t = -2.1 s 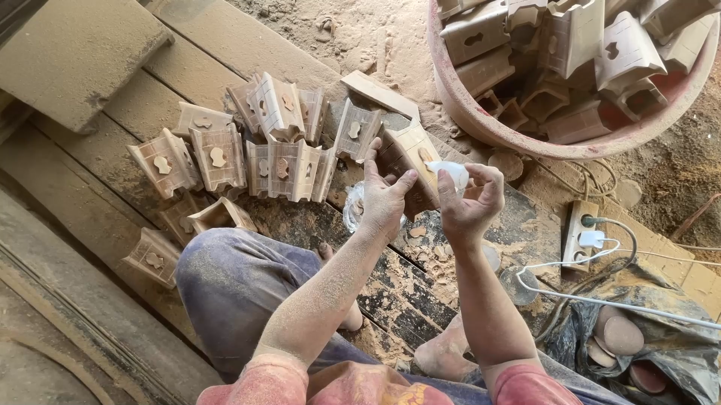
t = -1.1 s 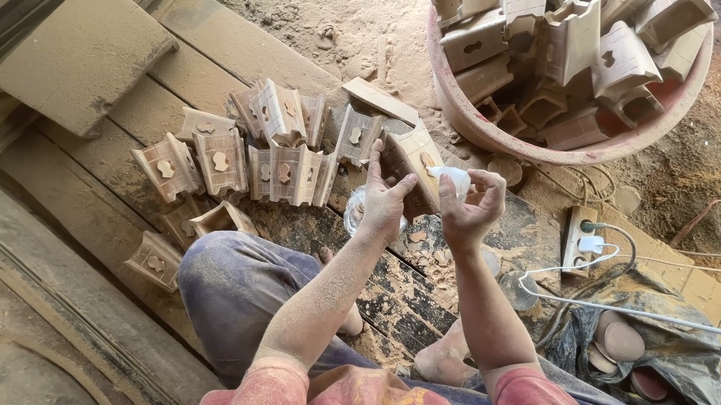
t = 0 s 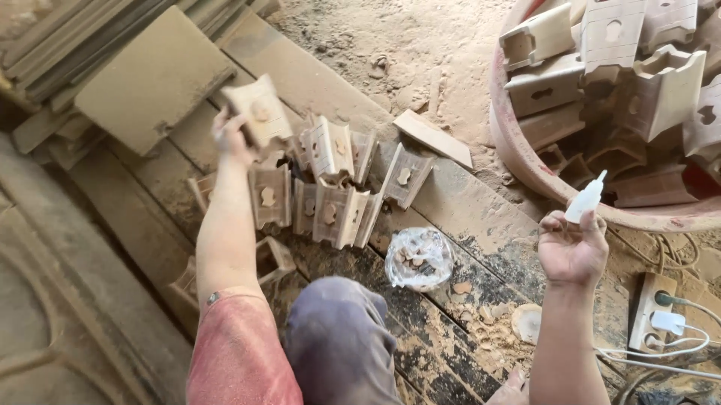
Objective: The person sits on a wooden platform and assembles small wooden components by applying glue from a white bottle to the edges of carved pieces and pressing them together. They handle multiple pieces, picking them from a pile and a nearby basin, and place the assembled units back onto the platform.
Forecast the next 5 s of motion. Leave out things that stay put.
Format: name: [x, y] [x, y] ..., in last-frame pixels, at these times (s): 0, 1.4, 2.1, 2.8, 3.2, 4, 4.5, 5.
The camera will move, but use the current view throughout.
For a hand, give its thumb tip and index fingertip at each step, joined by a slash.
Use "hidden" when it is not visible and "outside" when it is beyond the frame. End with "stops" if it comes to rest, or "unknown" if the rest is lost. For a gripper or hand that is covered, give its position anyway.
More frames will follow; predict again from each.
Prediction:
carved hollow wooden block: [260, 111] [257, 137] stops
white glue bottle: [586, 200] [497, 252] [496, 248] [496, 248] [496, 248] hidden hidden hidden
carved hollow wooden block: [536, 37] hidden hidden [557, 33] [565, 16] [659, 292] [544, 258] [528, 265]
small flat wooden ornament: [462, 288] [462, 288] hidden hidden hidden [578, 261] [528, 254] [513, 266]
left hand: [248, 119]/[232, 98] [410, 199]/[428, 180] [457, 228]/[466, 224] [551, 39]/[525, 35] [548, 32]/[530, 19] [605, 298]/[586, 265] [516, 255]/[498, 233] [501, 280]/[485, 247]
right hand: [590, 208]/[591, 222] [491, 254]/[504, 244] [449, 285]/[455, 282] [471, 296]/[468, 280] [475, 294]/[467, 284] [575, 260]/[592, 258] [539, 264]/[571, 250] [524, 269]/[537, 261]

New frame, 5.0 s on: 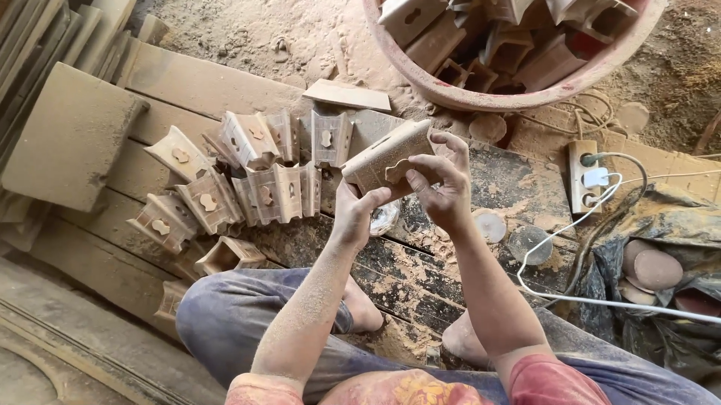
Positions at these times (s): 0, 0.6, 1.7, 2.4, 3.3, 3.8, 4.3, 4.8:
small flat wooden ornament: [397, 171] [396, 174] [394, 175] [391, 174] [468, 189] [420, 189] [403, 184] [400, 179]
left hand: [391, 186]/[372, 165] [396, 173]/[378, 162] [386, 168]/[367, 156] [398, 178]/[373, 160] [367, 203]/[368, 166] [383, 200]/[374, 166] [407, 179]/[381, 160] [389, 181]/[370, 168]
right hand: [410, 171]/[414, 159] [399, 179]/[407, 164] [403, 178]/[403, 181] [389, 182]/[394, 158] [477, 202]/[497, 193] [423, 191]/[437, 192] [424, 176]/[415, 186] [408, 173]/[418, 167]

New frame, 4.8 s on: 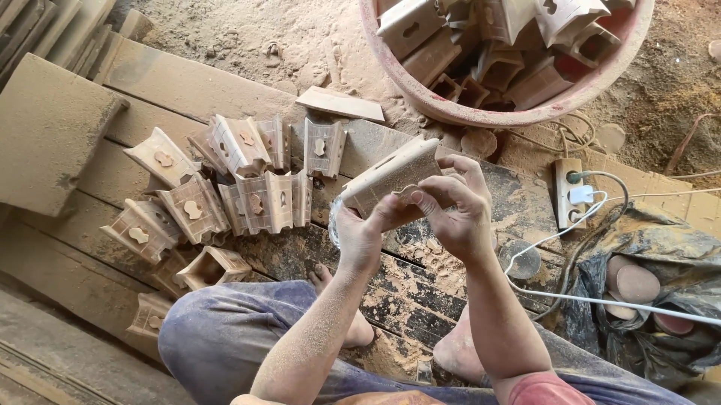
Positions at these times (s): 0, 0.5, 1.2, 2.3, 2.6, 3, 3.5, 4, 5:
white glue bottle: hidden hidden hidden [428, 186] [432, 173] [461, 160] [423, 183] [418, 184] [411, 189]
carved hollow wooden block: [393, 183] [394, 185] [391, 183] [358, 159] [358, 160] [357, 169] [369, 172] stops
small flat wooden ornament: [406, 194] [403, 191] [400, 192] [358, 162] [360, 163] [360, 172] [379, 181] stops
left hand: [394, 196]/[373, 181] [409, 196]/[382, 176] [409, 194]/[380, 174] [356, 166]/[332, 156] [360, 165]/[331, 154] [359, 176]/[339, 166] [389, 183]/[362, 168] stops
right hand: [416, 189]/[426, 182] [412, 191]/[422, 182] [408, 192]/[418, 185] [415, 187]/[425, 176] [416, 168]/[423, 168] [435, 142]/[434, 159] [388, 181]/[409, 171] [387, 181]/[403, 180] [389, 191]/[393, 177]

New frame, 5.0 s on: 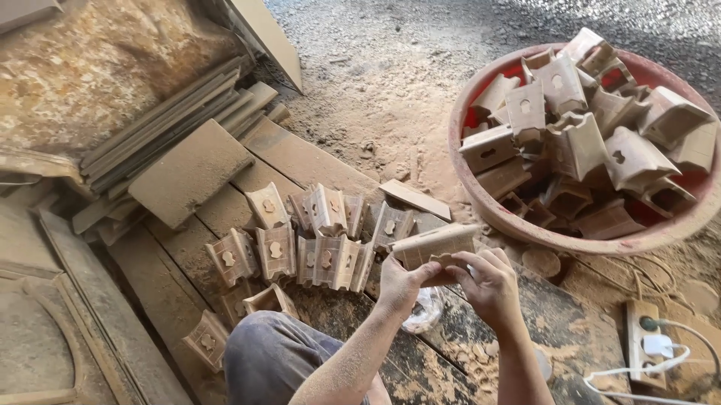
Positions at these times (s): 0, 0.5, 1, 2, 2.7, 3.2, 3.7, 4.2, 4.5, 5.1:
white glue bottle: [470, 271] [472, 270] [471, 268] [523, 274] [508, 267] [504, 268] [518, 274] [494, 250] [472, 261] [465, 259]
small flat wooden ornament: [442, 259] [444, 259] [442, 259] [440, 253] [449, 260] [448, 260] [430, 246] stops
left hand: [452, 263]/[432, 245] [444, 264]/[434, 245] [442, 263]/[434, 244] [437, 256]/[421, 241] [451, 263]/[432, 245] [448, 263]/[429, 246] [426, 250]/[415, 243] [426, 255]/[415, 251] [427, 260]/[416, 258] [428, 261]/[417, 261]
right hand: [450, 268]/[456, 257] [452, 271]/[456, 258] [450, 270]/[453, 257] [488, 265]/[514, 258] [464, 259]/[497, 248] [463, 260]/[496, 254] [526, 265]/[539, 253] [499, 254]/[504, 252] [461, 263]/[486, 250] [460, 257]/[482, 250]

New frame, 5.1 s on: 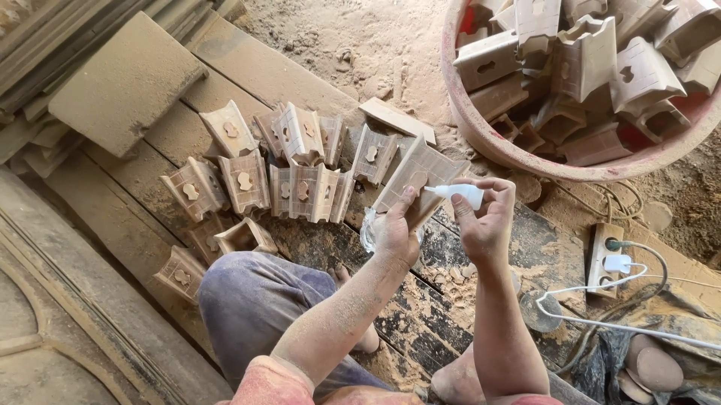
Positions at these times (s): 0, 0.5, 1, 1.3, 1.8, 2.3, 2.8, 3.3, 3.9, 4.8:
white glue bottle: [460, 195] [471, 194] [466, 183] [469, 186] [469, 188] [466, 187] [446, 198] stops
small flat wooden ornament: [416, 182] [420, 186] [427, 191] [428, 191] [427, 193] [420, 185] [412, 178] stops
left hand: [415, 195]/[403, 194] [416, 196]/[409, 196] [425, 201]/[412, 196] [425, 206]/[410, 203] [428, 199]/[416, 194] [417, 197]/[406, 195] [408, 189]/[400, 189] [412, 189]/[404, 189] stops
right hand: [454, 193]/[479, 184] [472, 190]/[499, 184] [461, 184]/[477, 177] [470, 186]/[484, 178] [464, 186]/[481, 180] [468, 184]/[492, 182] [437, 189]/[464, 187] [436, 189]/[463, 190] stops

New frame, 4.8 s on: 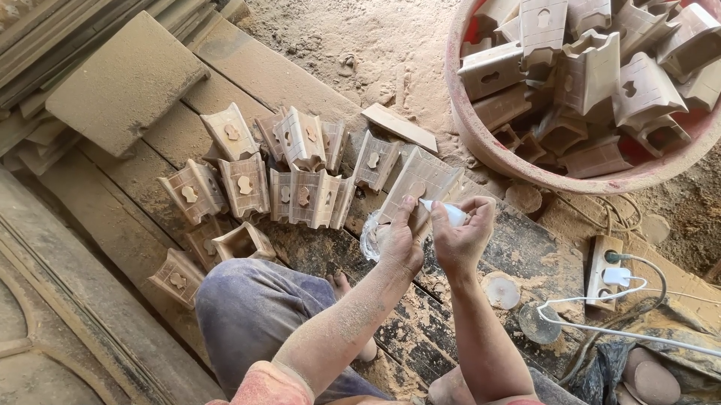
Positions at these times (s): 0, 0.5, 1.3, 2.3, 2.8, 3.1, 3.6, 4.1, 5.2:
white glue bottle: [448, 211] [449, 212] [482, 195] [481, 200] [478, 200] [478, 198] [479, 198] stops
carved hollow wooden block: [419, 189] [420, 189] [438, 213] stops
small flat wooden ornament: [416, 191] [416, 192] [442, 216] [449, 223] [446, 223] [444, 221] [446, 222] stops
left hand: [416, 198]/[410, 199] [417, 200]/[410, 200] [433, 220]/[421, 209] [456, 220]/[438, 204] [462, 221]/[442, 204] [448, 224]/[441, 191] [451, 222]/[438, 205] stops
right hand: [441, 200]/[466, 207] [442, 201]/[467, 206] [477, 194]/[502, 180] stops

